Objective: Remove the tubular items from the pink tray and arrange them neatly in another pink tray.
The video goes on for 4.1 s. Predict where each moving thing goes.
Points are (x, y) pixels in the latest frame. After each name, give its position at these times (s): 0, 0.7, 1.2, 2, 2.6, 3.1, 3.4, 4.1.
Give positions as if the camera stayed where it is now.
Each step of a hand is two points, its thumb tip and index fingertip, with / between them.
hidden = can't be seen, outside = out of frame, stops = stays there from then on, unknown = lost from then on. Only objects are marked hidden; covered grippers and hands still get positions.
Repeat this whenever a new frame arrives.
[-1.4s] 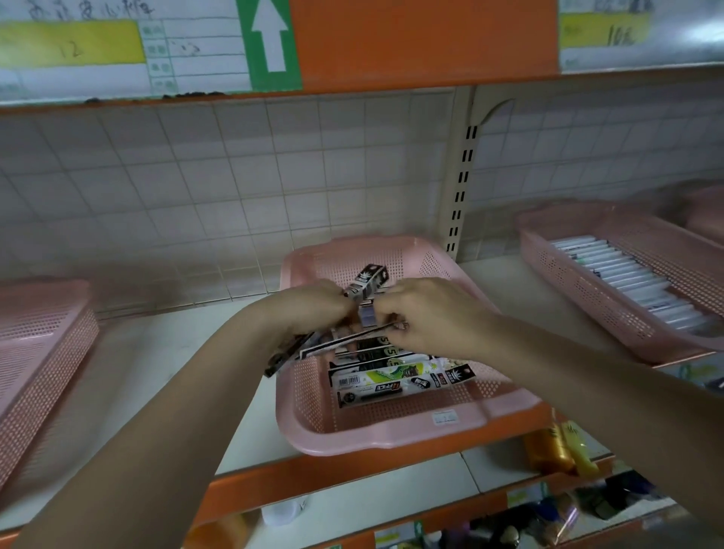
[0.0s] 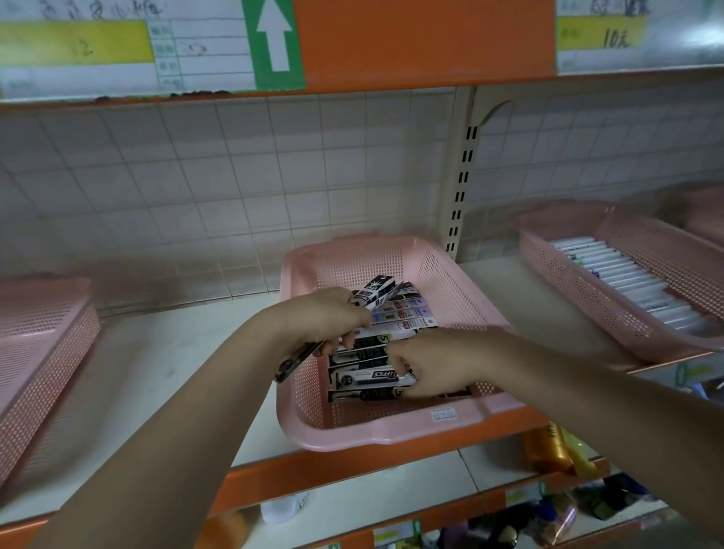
black packaged pen: (382, 393) (394, 407) (399, 401) stops
white and black packaged pen: hidden hidden (345, 344) (379, 383) (405, 414) stops
white and black packaged pen: hidden hidden hidden hidden (353, 337) (365, 303) (354, 298) (354, 298)
bunch of packaged pens: (339, 323) (335, 324) (319, 330) (337, 321) (311, 347) (311, 298) (334, 267) (362, 277)
left hand: (368, 320)/(359, 320) (365, 319)/(357, 324) (375, 326)/(372, 345) (338, 305)/(339, 322) (365, 328)/(364, 341) (333, 266)/(336, 283) (342, 263)/(333, 276) (358, 279)/(353, 294)
right hand: (401, 391)/(397, 372) (413, 384)/(403, 384) (371, 330)/(365, 311) (431, 387)/(429, 400) (373, 330)/(363, 307) (394, 303)/(382, 303) (401, 284)/(394, 291) (376, 278)/(370, 259)

